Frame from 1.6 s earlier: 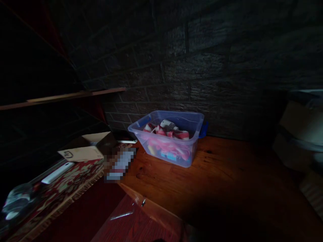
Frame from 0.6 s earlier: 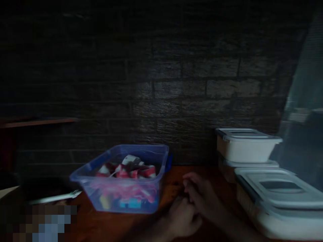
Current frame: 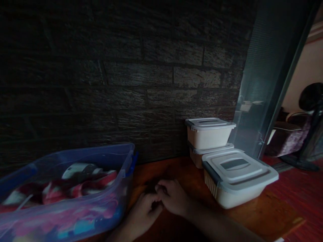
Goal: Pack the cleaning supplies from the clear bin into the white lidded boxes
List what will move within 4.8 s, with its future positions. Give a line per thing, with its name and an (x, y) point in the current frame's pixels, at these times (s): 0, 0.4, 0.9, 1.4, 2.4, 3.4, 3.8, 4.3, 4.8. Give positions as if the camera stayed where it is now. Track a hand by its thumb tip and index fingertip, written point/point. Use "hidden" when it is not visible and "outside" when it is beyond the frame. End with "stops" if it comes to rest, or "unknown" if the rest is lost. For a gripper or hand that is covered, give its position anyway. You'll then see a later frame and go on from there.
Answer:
white plastic box: (237, 190) (237, 190) (237, 190) (235, 185) (194, 214) (186, 212) (188, 210) (187, 211) (189, 212)
grey-white box lid: (237, 167) (237, 167) (237, 167) (238, 167) (192, 185) (185, 182) (186, 182) stops
left hand: (160, 204)/(166, 204) (160, 201)/(165, 207) (161, 198)/(160, 208) (164, 197)/(162, 208) (165, 181)/(163, 173) (148, 183)/(153, 174) (147, 180)/(156, 174) (147, 183)/(156, 191) (149, 184)/(155, 200)
right hand: (158, 187)/(157, 196) (161, 188)/(158, 194) (180, 206)/(174, 206) (218, 188)/(213, 178) (215, 169)/(209, 166) unknown

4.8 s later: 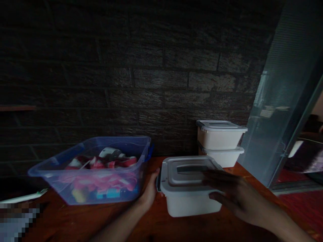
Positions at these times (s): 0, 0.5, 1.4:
white plastic box: (193, 200) (195, 196) (187, 186)
grey-white box lid: (193, 172) (193, 164) (290, 151)
right hand: (213, 197)/(201, 184) (218, 180)/(208, 170) (315, 171)/(318, 173)

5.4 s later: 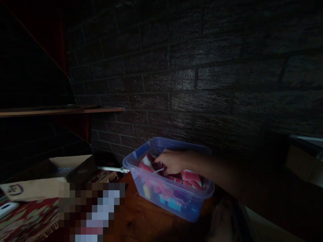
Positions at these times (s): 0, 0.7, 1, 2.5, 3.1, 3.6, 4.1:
pink and white striped towel: hidden (189, 159) (190, 136) outside outside outside outside
left hand: (242, 205)/(238, 198) (224, 199)/(227, 197) (226, 199)/(237, 205) unknown

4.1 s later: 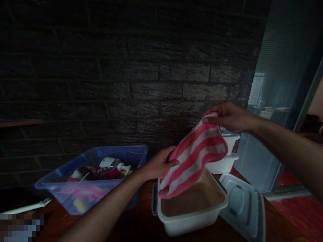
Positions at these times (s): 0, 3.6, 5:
pink and white striped towel: (194, 156) (169, 196) (169, 196)
clear bluish plastic bin: (96, 182) (96, 182) (104, 195)
left hand: (181, 163)/(183, 151) (106, 156)/(113, 154) unknown

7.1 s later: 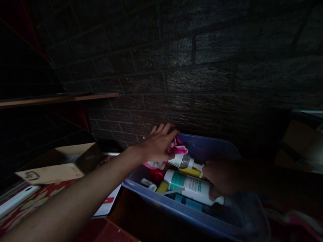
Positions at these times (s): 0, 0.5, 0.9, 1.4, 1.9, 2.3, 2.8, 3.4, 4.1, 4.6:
bunch of pink cloths: (166, 153) (165, 153) (166, 154) (161, 159) (160, 168) (160, 167) (163, 167) stops
white bottle with teal label: (191, 186) (191, 187) (191, 187) (190, 186) (200, 178) (202, 179) (202, 174) (201, 173) stops
left hand: (173, 153)/(180, 133) (169, 158)/(179, 134) (172, 159)/(180, 134) (172, 159)/(180, 135) (185, 150)/(188, 140) (195, 170)/(205, 158) (202, 177)/(212, 160) (197, 171)/(205, 155) (198, 166)/(205, 154) (200, 166)/(206, 149)
right hand: (200, 190)/(206, 183) (214, 206)/(212, 188) (224, 215)/(212, 193) (222, 205)/(210, 189) (200, 161)/(198, 156) (197, 166)/(199, 161) (210, 168)/(202, 156) (210, 170)/(206, 162) (205, 161)/(207, 159) (202, 154)/(205, 156)

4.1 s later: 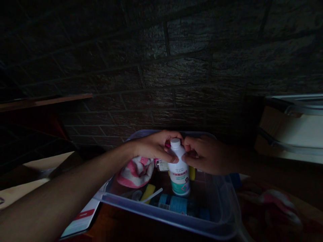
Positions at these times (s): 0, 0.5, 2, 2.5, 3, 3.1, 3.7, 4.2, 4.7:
white bottle with teal label: (179, 169) (179, 168) (179, 169) (180, 168) (180, 167) (180, 168) (174, 147) (178, 147) (178, 148)
left hand: (177, 164)/(185, 150) (178, 163)/(186, 145) (178, 162)/(186, 150) (180, 162)/(186, 149) (180, 160)/(188, 146) (180, 160)/(188, 145) (170, 120)/(171, 111) (171, 116)/(175, 116) (171, 118)/(174, 120)
right hand: (185, 158)/(187, 155) (181, 150)/(185, 152) (184, 156)/(182, 149) (183, 159)/(183, 151) (185, 161)/(185, 152) (185, 161)/(183, 151) (182, 171)/(179, 146) (184, 178)/(173, 150) (185, 179)/(174, 153)

